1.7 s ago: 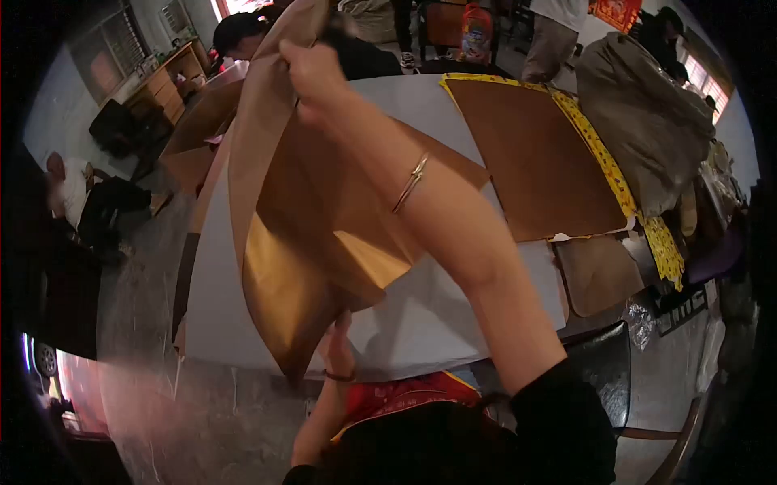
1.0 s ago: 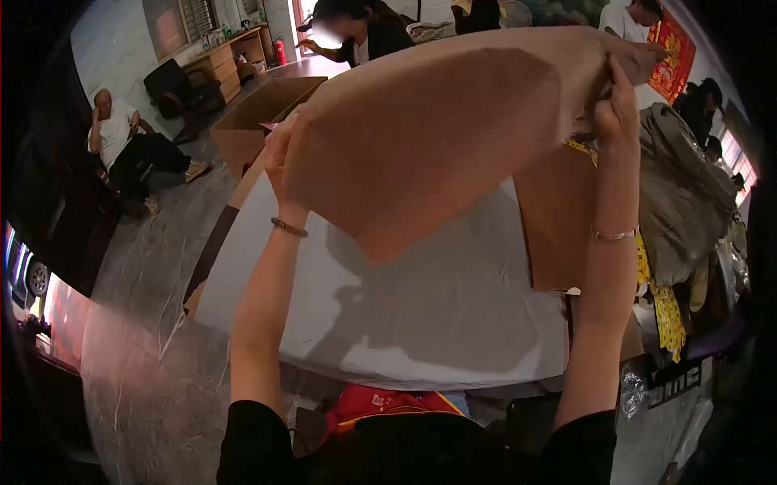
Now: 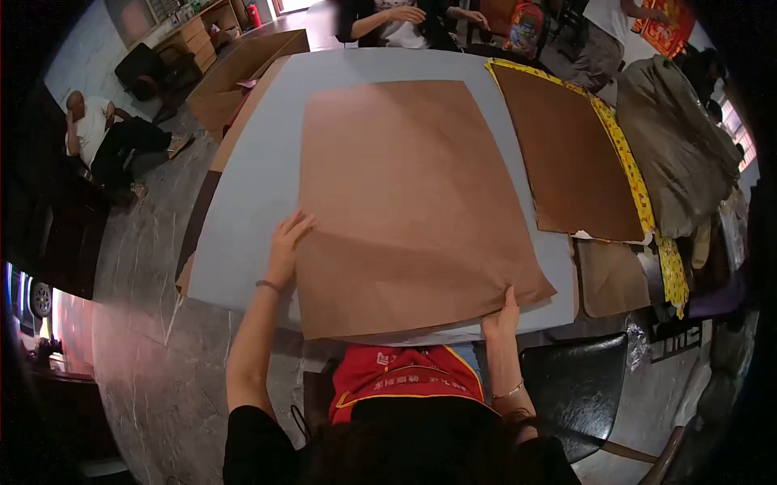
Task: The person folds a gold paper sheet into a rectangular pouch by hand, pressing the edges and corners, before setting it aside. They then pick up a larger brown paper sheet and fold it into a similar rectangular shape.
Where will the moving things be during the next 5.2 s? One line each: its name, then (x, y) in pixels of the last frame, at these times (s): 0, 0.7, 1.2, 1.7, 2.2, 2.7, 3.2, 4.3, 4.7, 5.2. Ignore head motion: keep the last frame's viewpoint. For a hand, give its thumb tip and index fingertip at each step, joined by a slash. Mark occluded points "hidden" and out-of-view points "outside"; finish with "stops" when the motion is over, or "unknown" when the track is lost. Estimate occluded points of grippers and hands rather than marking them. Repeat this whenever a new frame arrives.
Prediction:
gold paper sheet with brown back: (407, 200) (400, 224) (412, 232) (417, 234) (421, 235) (418, 235) (419, 267) (414, 256) (410, 259) (419, 252)
left hand: (307, 239)/(312, 220) (313, 313)/(323, 304) (319, 322)/(331, 313) (322, 320)/(328, 314) (297, 307)/(307, 304) (286, 307)/(294, 300) (261, 330)/(267, 326) (310, 234)/(310, 242) (304, 231)/(305, 224) (301, 231)/(302, 217)
right hand: (512, 284)/(505, 278) (515, 300)/(506, 293) (527, 315)/(516, 306) (527, 319)/(516, 311) (533, 343)/(544, 313) (544, 322)/(543, 313) (585, 342)/(580, 328) (519, 217)/(513, 217) (511, 197)/(506, 197) (517, 206)/(512, 208)

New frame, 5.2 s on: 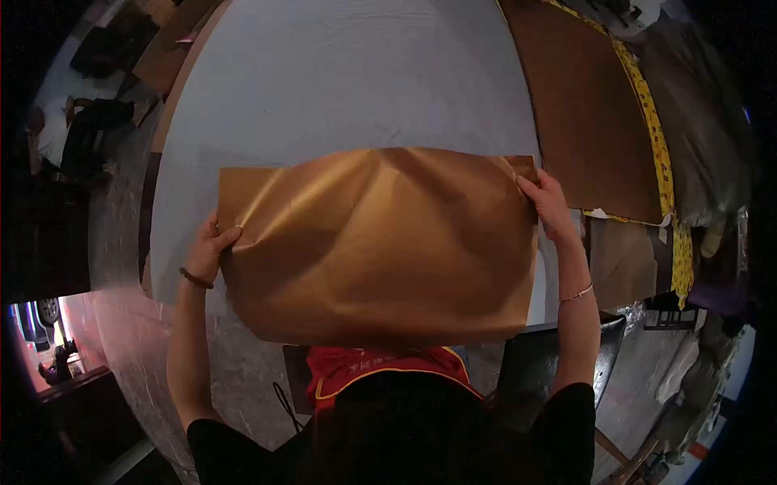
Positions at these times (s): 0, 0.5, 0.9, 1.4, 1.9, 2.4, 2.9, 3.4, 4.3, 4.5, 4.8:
gold paper sheet with brown back: (382, 245) (380, 263) (382, 268) (374, 265) (371, 263) (366, 269) (361, 267) stops
left hand: (236, 227)/(237, 207) (244, 238)/(246, 228) (248, 259)/(247, 246) (245, 250)/(241, 240) (249, 247)/(235, 229) (246, 244)/(238, 236) (237, 213)/(234, 224) (239, 210)/(233, 217) (242, 212)/(231, 212) (244, 207)/(231, 200) (247, 202)/(236, 190)
right hand: (521, 177)/(515, 176) (517, 197)/(510, 187) (518, 221)/(519, 213) (516, 204)/(521, 205) (518, 203)/(520, 203) (519, 203)/(518, 199) (518, 204)/(514, 199) (519, 203)/(518, 201) stops

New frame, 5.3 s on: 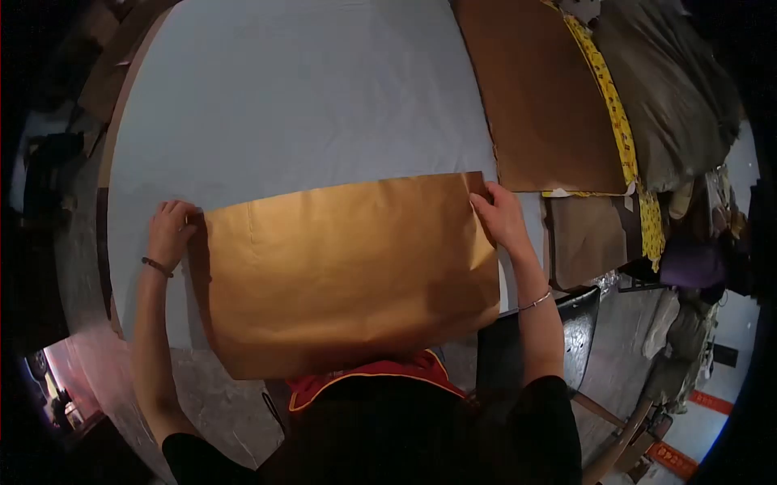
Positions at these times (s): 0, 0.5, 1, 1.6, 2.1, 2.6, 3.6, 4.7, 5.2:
gold paper sheet with brown back: (352, 276) (357, 273) (361, 272) (363, 272) (356, 272) (343, 274) (318, 293) (315, 260) (326, 257)
left hand: (188, 228)/(191, 213) (187, 230)/(191, 215) (185, 229)/(189, 215) (187, 225)/(191, 214) (188, 227)/(193, 216) (207, 227)/(200, 222) (160, 236)/(151, 241) (237, 352)/(236, 352) (231, 345)/(234, 349)
right hand: (476, 193)/(483, 193) (475, 199)/(482, 198) (482, 188)/(485, 190) (483, 189)/(488, 188) (481, 191)/(484, 176) (480, 191)/(479, 182) (452, 210)/(460, 199) (475, 296)/(470, 291) (484, 295)/(473, 283)

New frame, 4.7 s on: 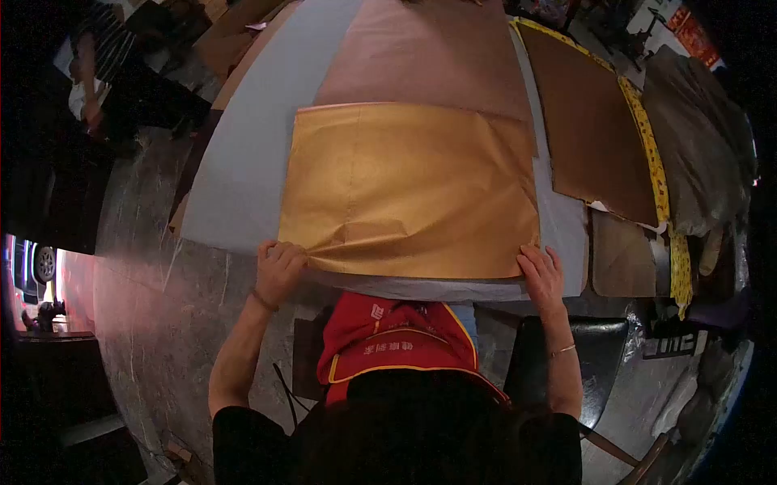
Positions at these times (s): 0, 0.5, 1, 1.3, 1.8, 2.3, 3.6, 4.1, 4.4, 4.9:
gold paper sheet with brown back: (410, 192) (418, 194) (417, 194) (419, 198) (417, 203) (401, 199) (383, 192) (396, 188) (385, 189) (404, 193)
left hand: (303, 262)/(304, 258) (301, 254)/(305, 253) (294, 254)/(297, 252) (290, 255)/(293, 253) (283, 258)/(285, 258) (285, 263)/(286, 257) (480, 176)/(462, 145) (398, 122)/(372, 105) (461, 151)/(441, 124) (328, 114)/(306, 102)
right hand: (525, 265)/(522, 256) (531, 271)/(524, 254) (530, 280)/(522, 265) (532, 282)/(528, 272) (527, 282)/(524, 276) (447, 269)/(446, 238) (430, 279)/(433, 240) (432, 281)/(436, 243) (435, 283)/(435, 244) unknown

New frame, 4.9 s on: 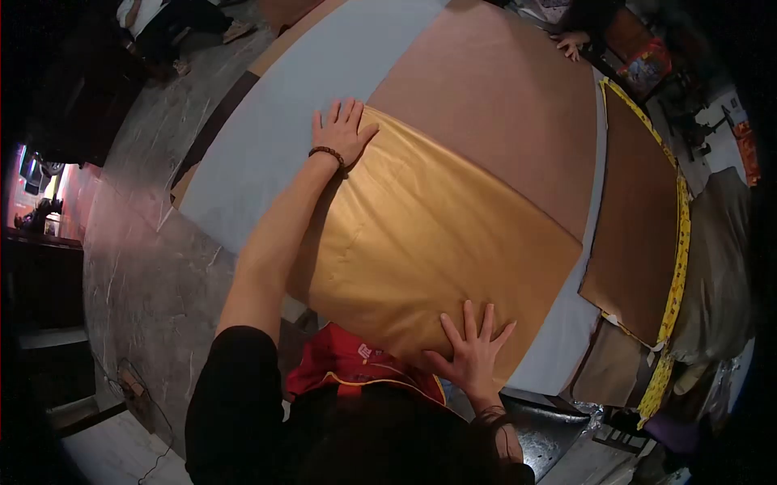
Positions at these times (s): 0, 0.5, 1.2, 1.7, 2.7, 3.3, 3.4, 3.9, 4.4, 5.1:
gold paper sheet with brown back: (431, 242) (429, 245) (430, 248) (434, 250) (413, 238) (414, 248) (414, 248) (400, 254) (409, 257) (399, 221)
left hand: (377, 127)/(356, 101) (419, 145)/(404, 115) (398, 149)/(397, 118) (418, 147)/(402, 118) unknown

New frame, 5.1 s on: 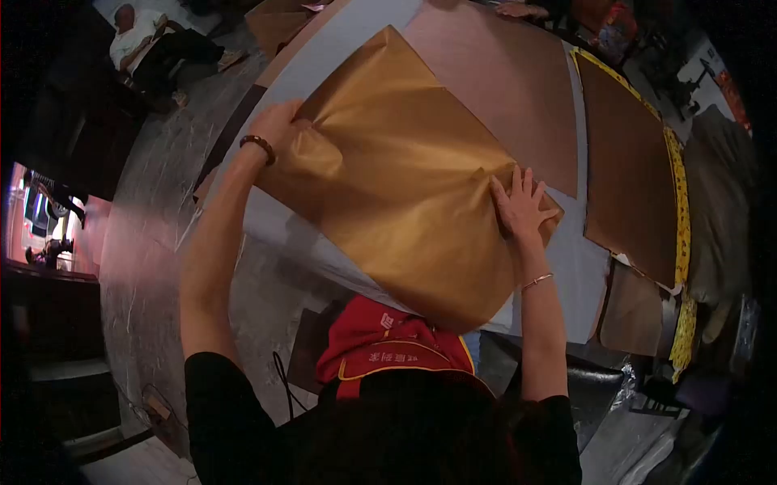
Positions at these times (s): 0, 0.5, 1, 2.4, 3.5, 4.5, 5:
gold paper sheet with brown back: (407, 182) (415, 164) (398, 152) (390, 207) (391, 189) (380, 186) (393, 185)
left hand: (307, 121)/(301, 117) (356, 46)/(349, 42) (355, 74)/(351, 69) (340, 255)/(342, 245) (335, 203)/(339, 193) (423, 249)/(434, 228) (436, 222)/(452, 192)
right hand: (492, 182)/(520, 168) (468, 179)/(472, 159) (421, 186)/(426, 162) (461, 173)/(463, 168) (480, 217)/(461, 217) (473, 220)/(459, 215) (485, 225)/(473, 216)

